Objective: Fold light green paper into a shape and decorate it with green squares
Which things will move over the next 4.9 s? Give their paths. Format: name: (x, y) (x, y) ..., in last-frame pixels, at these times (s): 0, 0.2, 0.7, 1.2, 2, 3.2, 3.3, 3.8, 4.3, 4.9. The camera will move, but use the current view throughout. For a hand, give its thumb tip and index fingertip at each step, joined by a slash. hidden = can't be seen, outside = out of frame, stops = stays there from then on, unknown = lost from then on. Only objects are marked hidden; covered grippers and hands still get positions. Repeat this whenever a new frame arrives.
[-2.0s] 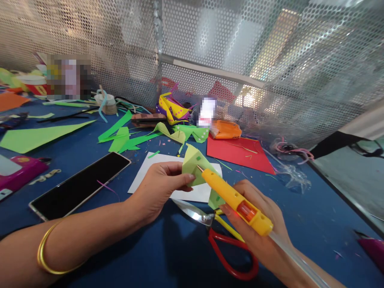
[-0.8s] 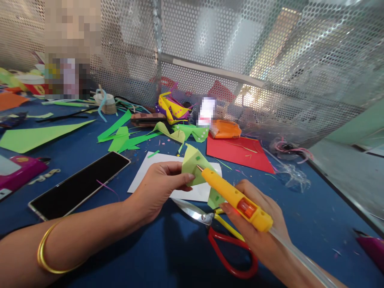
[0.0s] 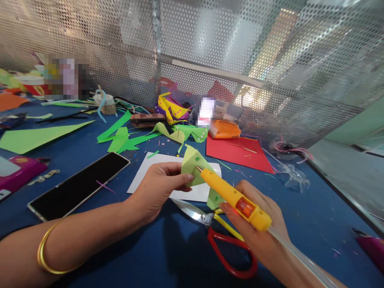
yellow hot glue gun: (235, 199) (235, 199) (235, 199) (236, 199) (237, 201) (306, 165) (302, 166) (294, 172) stops
folded light green paper with green squares: (200, 168) (200, 168) (200, 168) (200, 168) (200, 168) (193, 144) (192, 143) (183, 134) (180, 137) (183, 141)
left hand: (198, 177)/(200, 174) (198, 176)/(199, 173) (198, 176)/(200, 174) (197, 176)/(199, 173) (197, 175)/(200, 174) (175, 147)/(171, 141) (174, 146)/(170, 140) (167, 139)/(164, 135) (167, 140)/(162, 138) (170, 144)/(167, 141)
right hand: (224, 200)/(236, 210) (223, 200)/(236, 210) (222, 200)/(236, 210) (222, 199)/(236, 210) (225, 200)/(236, 209) (295, 169)/(305, 175) (294, 171)/(303, 177) (281, 158)/(276, 159) (195, 173)/(195, 175) (197, 173)/(196, 176)

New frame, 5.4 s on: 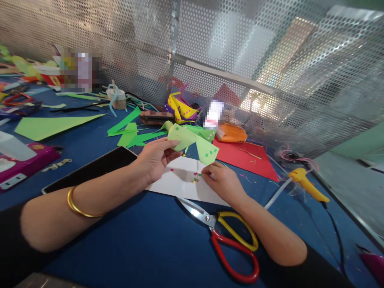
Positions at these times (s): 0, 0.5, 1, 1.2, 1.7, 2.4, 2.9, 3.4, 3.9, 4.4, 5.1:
folded light green paper with green squares: (194, 140) (194, 141) (194, 140) (194, 141) (193, 139) (213, 167) (213, 165) (205, 164) (210, 163) (208, 162) (206, 165)
tiny green paper square: hidden hidden (203, 175) (203, 175) (208, 176) (215, 165) hidden hidden hidden hidden (209, 170)
left hand: (180, 142)/(177, 139) (180, 143)/(178, 139) (179, 142)/(177, 139) (180, 143)/(177, 140) (178, 142)/(176, 137) (203, 165)/(198, 161) (205, 170)/(208, 171) (206, 171)/(205, 178) (203, 168)/(202, 173) (205, 170)/(204, 176) (205, 165)/(204, 169)
right hand: (205, 173)/(203, 175) (203, 174)/(201, 176) (208, 177)/(205, 179) (205, 176)/(204, 179) (210, 179)/(209, 182) (216, 165)/(217, 168) (218, 163)/(219, 166) (211, 183)/(200, 184) (214, 167)/(214, 169) (209, 172)/(208, 174) (211, 171)/(211, 175)

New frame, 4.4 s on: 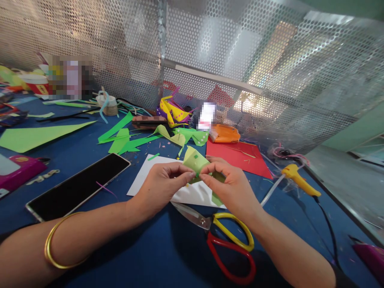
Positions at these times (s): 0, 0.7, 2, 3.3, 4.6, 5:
folded light green paper with green squares: (200, 166) (198, 169) (197, 172) (203, 186) stops
right hand: (201, 175)/(200, 178) (203, 174)/(203, 178) (201, 174)/(202, 174) (201, 173)/(202, 168) stops

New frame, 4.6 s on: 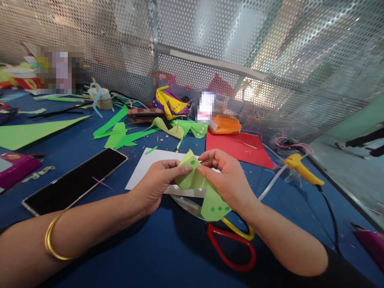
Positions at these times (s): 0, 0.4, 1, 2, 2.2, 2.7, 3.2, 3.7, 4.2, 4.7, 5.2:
yellow hot glue gun: (300, 166) (300, 166) (300, 166) (294, 161) (293, 161) (302, 140) (235, 191) (228, 195) stops
folded light green paper with green squares: (201, 180) (201, 179) (207, 172) (195, 143) (193, 141) (195, 142) (204, 153) stops
left hand: (195, 169)/(190, 173) (195, 168)/(192, 173) (196, 172)/(197, 180) (183, 151)/(184, 152) (181, 150)/(182, 150) (183, 154)/(180, 156) (191, 164)/(189, 167) (194, 168)/(191, 170) stops
right hand: (199, 167)/(199, 162) (199, 166)/(200, 160) (206, 160)/(208, 155) (290, 164)/(299, 170) (288, 166)/(298, 170) (286, 144)/(283, 147) (221, 194)/(221, 195) (218, 197)/(220, 198) (218, 197)/(223, 200) (218, 197)/(225, 202) (219, 198)/(229, 204)

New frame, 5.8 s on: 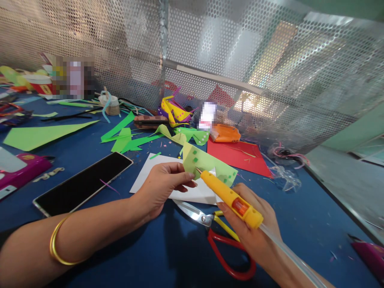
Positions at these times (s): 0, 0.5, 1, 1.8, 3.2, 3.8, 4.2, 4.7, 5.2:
yellow hot glue gun: (232, 200) (232, 202) (245, 201) (293, 169) (290, 174) stops
folded light green paper with green squares: (208, 162) (209, 162) (209, 163) (198, 144) (187, 139) (190, 144) (203, 162) (209, 162) (206, 162)
tiny green paper square: hidden hidden hidden hidden hidden (192, 179) (212, 163) hidden hidden
left hand: (198, 175)/(197, 176) (198, 173)/(197, 176) (197, 173)/(196, 175) (187, 156)/(182, 155) (178, 150)/(173, 150) (182, 154)/(175, 155) (195, 171)/(194, 174) (198, 169)/(190, 169) (199, 172)/(202, 174)
right hand: (221, 201)/(232, 210) (221, 203)/(228, 209) (229, 204)/(231, 209) (286, 173)/(290, 174) (192, 180)/(193, 186) (195, 177)/(194, 181) (214, 162)/(214, 167) (216, 161)/(216, 166) (216, 160)/(215, 163)

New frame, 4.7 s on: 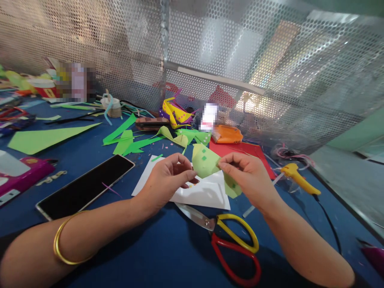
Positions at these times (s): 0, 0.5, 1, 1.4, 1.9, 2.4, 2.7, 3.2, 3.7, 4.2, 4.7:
folded light green paper with green squares: (212, 164) (208, 165) (209, 165) (210, 166) (203, 161) (204, 162) (204, 162) (205, 163) (207, 165) (206, 168) (203, 167)
left hand: (201, 172)/(192, 172) (202, 175)/(204, 177) (203, 175)/(203, 181) (202, 176)/(200, 181) (200, 174)/(200, 179) (202, 178)/(202, 181) (202, 177)/(203, 181) (203, 178)/(203, 181) (199, 167)/(189, 171) (201, 173)/(202, 178) (201, 171)/(202, 177)
right hand: (219, 163)/(219, 168) (219, 162)/(218, 166) (206, 181)/(202, 184) (201, 190)/(200, 190) (205, 174)/(207, 173) (204, 176)/(206, 177) (205, 177)/(205, 179) (211, 172)/(213, 176) (211, 170)/(215, 176) (211, 173)/(213, 178) (207, 176)/(206, 179)

